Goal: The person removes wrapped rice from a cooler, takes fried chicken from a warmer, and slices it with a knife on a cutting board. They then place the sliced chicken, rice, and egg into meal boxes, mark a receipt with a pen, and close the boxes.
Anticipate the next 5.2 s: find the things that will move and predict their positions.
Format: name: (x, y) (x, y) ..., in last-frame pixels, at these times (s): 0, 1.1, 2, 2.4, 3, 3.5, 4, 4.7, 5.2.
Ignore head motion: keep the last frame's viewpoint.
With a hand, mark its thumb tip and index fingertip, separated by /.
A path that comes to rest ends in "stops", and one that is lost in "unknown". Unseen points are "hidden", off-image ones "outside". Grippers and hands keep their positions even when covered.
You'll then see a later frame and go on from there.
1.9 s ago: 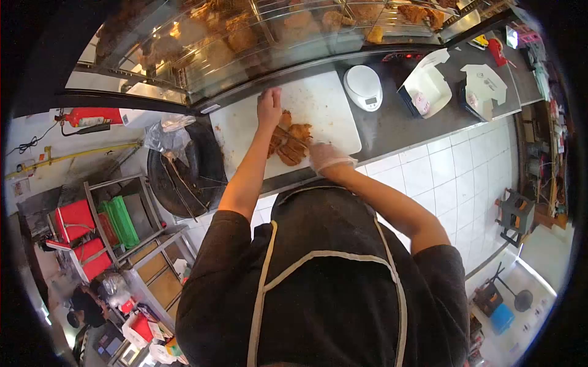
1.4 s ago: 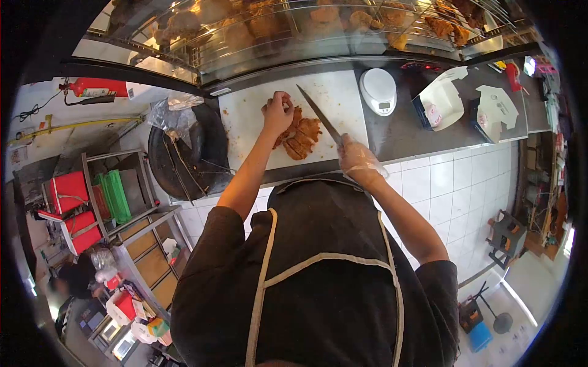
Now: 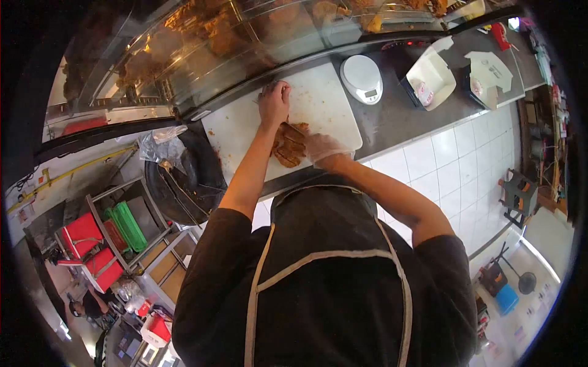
white-handled knife: (301, 134) (320, 108) stops
sliced fried chicken strips: (289, 150) (285, 148) (426, 65) (468, 75) stops
chopped fried chicken pieces: (278, 134) (278, 134) (278, 134) (264, 135) (420, 110) (480, 88) (492, 70) stops
white paper meal box: (430, 81) (430, 81) (430, 81) (430, 81) (430, 81) (438, 73) (458, 79) (467, 76) (467, 76)
small yellow-green scoop: hidden hidden hidden hidden hidden (467, 5) (467, 5) (487, 5) (490, 13)
left hand: (289, 88)/(286, 89) (244, 173)/(244, 166) (257, 181)/(255, 174) (243, 210)/(240, 203) (312, 157)/(312, 145) (420, 95)/(413, 80) (450, 93)/(442, 81) outside outside
right hand: (310, 151)/(310, 137) (275, 154)/(290, 121) (424, 75)/(432, 69) (252, 156)/(257, 129) (431, 100)/(429, 101) (490, 93)/(488, 87) (508, 41)/(505, 38) (496, 4)/(489, 0) (495, 12)/(491, 11)

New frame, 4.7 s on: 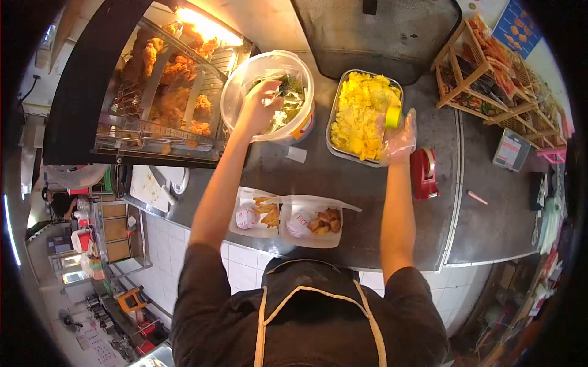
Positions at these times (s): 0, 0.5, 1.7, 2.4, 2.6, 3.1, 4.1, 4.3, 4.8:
small packet of green sauce: (278, 92) (252, 87) (253, 223) (253, 223) (253, 223) (253, 223) (253, 223) (252, 220) (250, 213)
small packet of green sauce: hidden hidden hidden (259, 103) (240, 64) (291, 245) (288, 232) stops
small yellow-green scoop: (393, 117) (394, 131) (350, 128) (357, 159) (360, 171) (366, 204) (307, 236) (308, 239) (357, 217)
portion of scrambled egg: hidden hidden hidden hidden hidden (370, 192) (312, 234) stops
left hand: (279, 103)/(274, 81) (251, 86)/(247, 86) (257, 243)/(250, 233) (259, 78)/(259, 78) (240, 78)/(235, 81) (285, 244)/(285, 243) (280, 244)/(281, 238) (263, 239)/(263, 232) (254, 221)/(249, 217)
right hand: (407, 112)/(396, 105) (395, 128)/(385, 128) (343, 140)/(356, 118) (384, 120)/(385, 116) (386, 127)/(384, 121) (368, 200)/(365, 198) (314, 242)/(307, 223) (316, 244)/(308, 225) (351, 231)/(362, 201)

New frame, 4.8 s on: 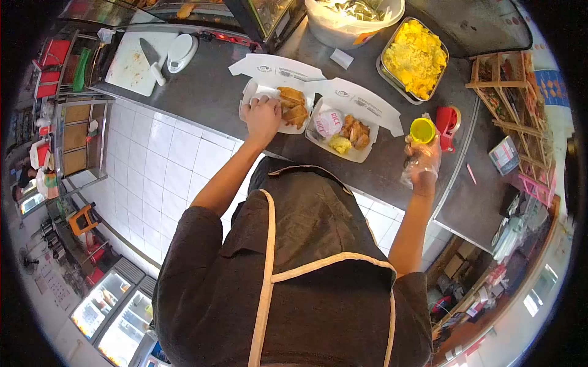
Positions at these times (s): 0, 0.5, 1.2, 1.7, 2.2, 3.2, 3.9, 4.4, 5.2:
small packet of green sauce: (275, 100) (273, 93) (270, 88) (270, 88) (270, 88) (270, 88) (270, 88) (270, 88) hidden
small yellow-green scoop: (423, 130) (446, 112) (396, 55) (422, 67) (280, 105) (417, 46) (402, 62) stops
left hand: (280, 110)/(276, 104) (266, 100)/(272, 86) (245, 116)/(235, 101) (259, 115)/(235, 101) (240, 107)/(222, 96) (151, 65)/(146, 57) (170, 59)/(171, 49) (287, 94)/(294, 89) (477, 223)/(478, 221)
right hand: (413, 142)/(426, 118) (441, 118)/(454, 106) (401, 61)/(402, 47) (421, 57)/(424, 54) (287, 113)/(287, 95) (412, 46)/(418, 38) (458, 105)/(463, 93) (416, 219)/(414, 222) (421, 270)/(421, 266)

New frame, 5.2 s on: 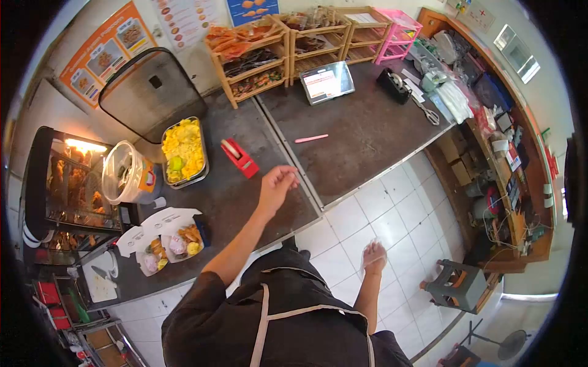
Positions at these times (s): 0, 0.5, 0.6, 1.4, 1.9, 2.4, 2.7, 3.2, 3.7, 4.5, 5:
brown sauce packet: hidden hidden hidden (312, 44) (314, 45) (314, 42) (303, 113) (178, 238) (174, 229) stops
brown sauce packet: hidden hidden hidden hidden hidden (301, 49) (297, 129) (183, 240) (183, 230) (156, 254) (155, 255)
left hand: (293, 175)/(296, 171) (327, 55)/(326, 54) (320, 49)/(319, 48) (316, 39)/(314, 41) (319, 45)/(315, 41) (316, 43)/(315, 43) (302, 113)/(300, 114) (179, 238)/(176, 238) (169, 235)/(168, 233) (134, 255)/(128, 256) (232, 237)/(230, 232)
right hand: (382, 244)/(377, 242) (383, 260)/(381, 261) (386, 244)/(385, 245) (411, 183)/(410, 184) (413, 184)/(411, 185) (410, 194)/(409, 195) (398, 200)/(396, 199) (362, 223)/(362, 221) (353, 252)/(353, 250) (336, 247)/(334, 246) (246, 236)/(240, 231)

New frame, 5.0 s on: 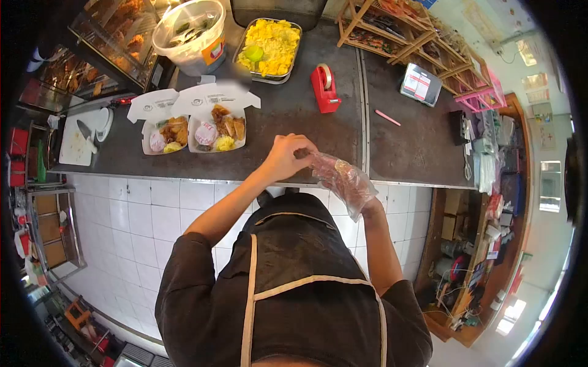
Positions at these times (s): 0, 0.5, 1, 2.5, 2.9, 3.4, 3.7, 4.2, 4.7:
printed paper receipt: hidden hidden hidden (305, 151) (320, 147) stops
pink pen: (388, 117) (388, 117) (388, 117) (388, 117) (388, 117) (374, 116) (325, 148) (324, 172) (373, 147)
pink pen cap: hidden hidden hidden hidden hidden (373, 109) (316, 141) (288, 110) (278, 114)
clear plastic glove: (344, 182) (255, 156) (105, 156) (112, 132) stops
left hand: (313, 161)/(315, 155) (202, 149)/(200, 148) (92, 127)/(91, 129) (178, 149)/(193, 127) (302, 155)/(312, 140) (293, 145)/(294, 129) (312, 142)/(316, 140) (298, 101)/(303, 113) (318, 163)/(323, 137)
right hand: (347, 170)/(325, 160) (312, 158)/(298, 158) (222, 118)/(225, 115) (313, 148)/(325, 143) (350, 139)/(367, 127) (377, 116)/(379, 112) (335, 149)/(329, 154) (328, 169)/(328, 168) (370, 148)/(364, 149)

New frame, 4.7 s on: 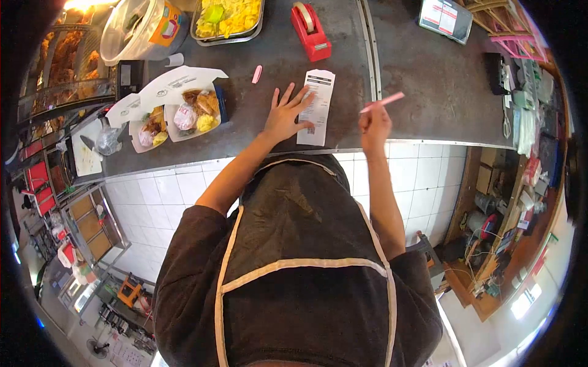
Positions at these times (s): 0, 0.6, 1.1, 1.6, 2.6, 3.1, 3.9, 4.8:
white paper meal box: (193, 107) (193, 107) (193, 107) (193, 107) (193, 107) (193, 107) (213, 105) (215, 105)
pink pen: (382, 102) (334, 115) (331, 119) (333, 116) (334, 122) (347, 108) (327, 96) (327, 96)
right hand: (376, 106)/(367, 107) (316, 104)/(318, 107) (311, 108)/(313, 110) (317, 105)/(320, 108) (315, 112)/(318, 114) (327, 105)/(329, 109) (237, 110)/(244, 107) (229, 63)/(231, 64)

